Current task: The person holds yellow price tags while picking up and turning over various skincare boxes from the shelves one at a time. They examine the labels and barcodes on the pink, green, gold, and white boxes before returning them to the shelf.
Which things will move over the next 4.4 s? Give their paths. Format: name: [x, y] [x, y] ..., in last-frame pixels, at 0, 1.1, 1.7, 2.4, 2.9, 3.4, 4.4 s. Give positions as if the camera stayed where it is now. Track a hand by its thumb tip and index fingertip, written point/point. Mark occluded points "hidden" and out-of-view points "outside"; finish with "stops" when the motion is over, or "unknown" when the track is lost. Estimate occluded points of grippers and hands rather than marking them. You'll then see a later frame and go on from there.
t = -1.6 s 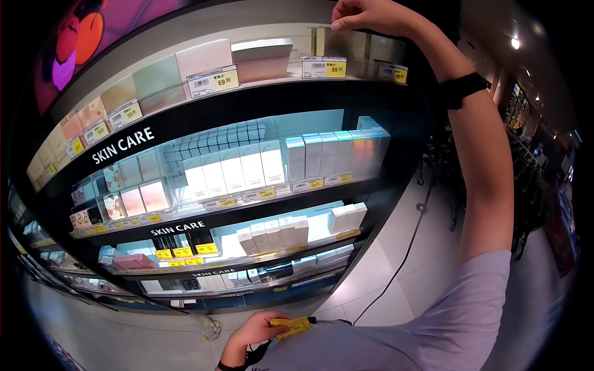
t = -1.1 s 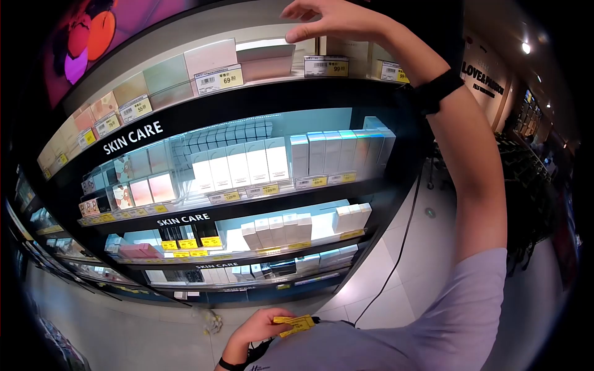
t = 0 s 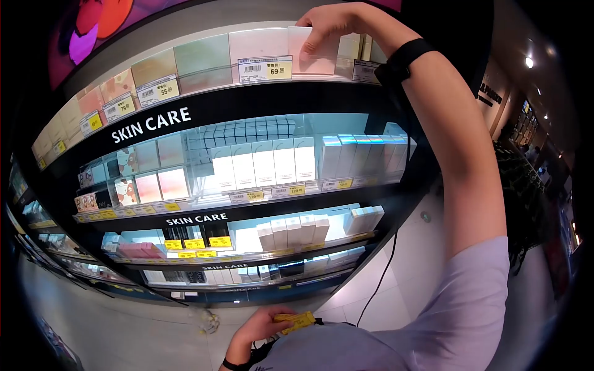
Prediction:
bunch of yellow price tags: [296, 322] [298, 319] [295, 317] [313, 324] [314, 323] [327, 318] [334, 322]
metallic green skincare box: [398, 60] [398, 60] [398, 60] [398, 62] [491, 63] [432, 252] [466, 253]
left hand: [292, 322]/[294, 313] [295, 320]/[297, 311] [293, 318]/[292, 309] [311, 325]/[311, 317] [312, 326]/[313, 317] [324, 320]/[326, 312] [333, 324]/[333, 316]
right hand: [305, 58]/[304, 50] outside/[292, 25] [384, 45]/[378, 29] [385, 47]/[384, 35] [504, 45]/[491, 24] [443, 240]/[447, 228] [458, 254]/[455, 244]

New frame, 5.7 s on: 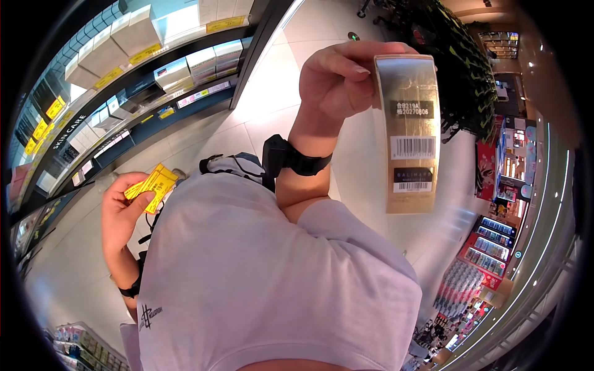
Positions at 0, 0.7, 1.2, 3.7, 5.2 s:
bunch of yellow price tags: hidden [149, 179] [133, 167] hidden [110, 172]
metallic green skincare box: [407, 133] [379, 113] hidden hidden hidden
right hand: [372, 78]/[428, 73] [400, 71]/[395, 46] unknown

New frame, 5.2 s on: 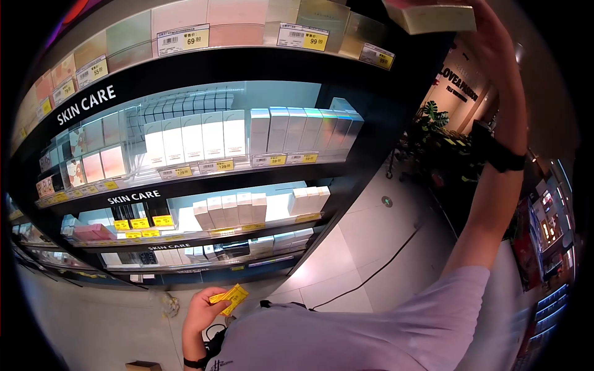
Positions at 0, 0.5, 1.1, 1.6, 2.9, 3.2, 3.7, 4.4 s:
gold skincare box: [431, 16] [433, 175] [470, 182] [428, 232] [422, 18] [388, 18] [373, 23] [365, 36]
right hand: [457, 26]/outside [453, 164]/[457, 141] [449, 192]/[442, 158] [435, 208]/[412, 189] [454, 24]/[449, 8] [402, 8]/outside [379, 10]/[368, 0] [350, 36]/[336, 14]

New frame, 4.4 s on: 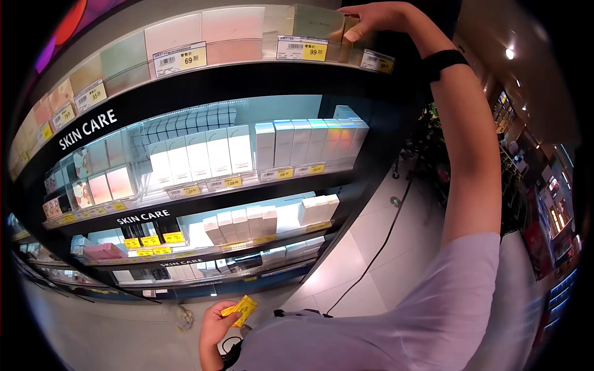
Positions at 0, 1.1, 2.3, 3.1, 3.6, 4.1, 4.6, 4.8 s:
bunch of yellow price tags: [241, 309] hidden [309, 295] [344, 249] [369, 248] [390, 253] [390, 249] [384, 248]
white holographic skincare box: [265, 146] [265, 146] [265, 146] [265, 146] [265, 146] [264, 145] [262, 143] [229, 166]

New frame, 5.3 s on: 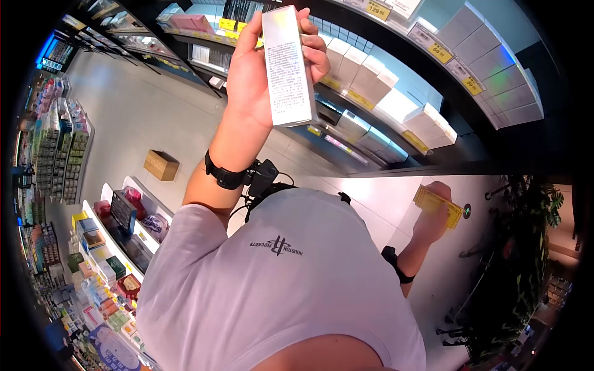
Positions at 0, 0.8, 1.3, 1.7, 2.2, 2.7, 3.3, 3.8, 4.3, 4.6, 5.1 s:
bunch of yellow price tags: [438, 206] [433, 215] [431, 214] [430, 208] [428, 202] [415, 191] [414, 193] [421, 199] [435, 203] [440, 216] [443, 223]
white holographic skincare box: [287, 67] [282, 104] [297, 101] [290, 95] [312, 87] [354, 111] [355, 123] [362, 128] [423, 35] outside [453, 1]
left hand: [260, 13]/[314, 11] [245, 28]/[304, 30] [308, 32]/[335, 23] [285, 26]/[325, 34] [285, 28]/[329, 45] [334, 71]/[374, 56] [332, 96]/[379, 70] [350, 98]/[392, 75] [439, 17]/outside unknown
right hand: [442, 202]/[429, 187] [436, 211]/[425, 196] [434, 210]/[424, 196] [435, 202]/[423, 188] [433, 195]/[419, 183] [415, 181]/[399, 180] [411, 184]/[393, 184] [423, 192]/[401, 186] [442, 198]/[429, 186] [446, 212]/[434, 201] [450, 217]/[438, 207]

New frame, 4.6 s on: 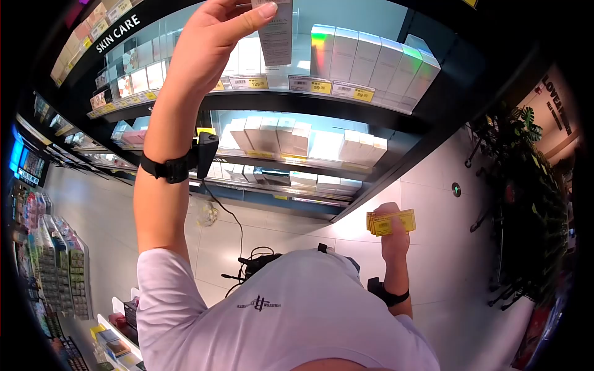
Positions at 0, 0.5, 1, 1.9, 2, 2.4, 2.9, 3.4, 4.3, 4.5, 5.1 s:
bunch of yellow price tags: [391, 222] [399, 225] [394, 220] [383, 213] [375, 209] [308, 205] [247, 216] [262, 220] [311, 199] [304, 195] [279, 188]
white holographic skincare box: [275, 28] [296, 39] [298, 39] [298, 53] [298, 53] [298, 53] hidden hidden hidden hidden hidden
left hand: [274, 8]/outside [296, 28]/[294, 12] [299, 31]/[295, 11] [284, 55]/[274, 32] [295, 118]/[291, 103] [292, 210]/[303, 199] [232, 213]/[246, 203] [228, 206]/[256, 209] [300, 199]/[303, 184] [296, 197]/[296, 180] [255, 185]/[272, 169]
right hand: [394, 216]/[379, 213] [403, 217]/[388, 215] [398, 212]/[382, 212] [388, 205]/[370, 189] [379, 203]/[361, 184] [310, 198]/[298, 171] [272, 219]/[275, 212] [293, 223]/[288, 224] [345, 202]/[341, 198] [339, 204]/[339, 199] [327, 200]/[328, 200]

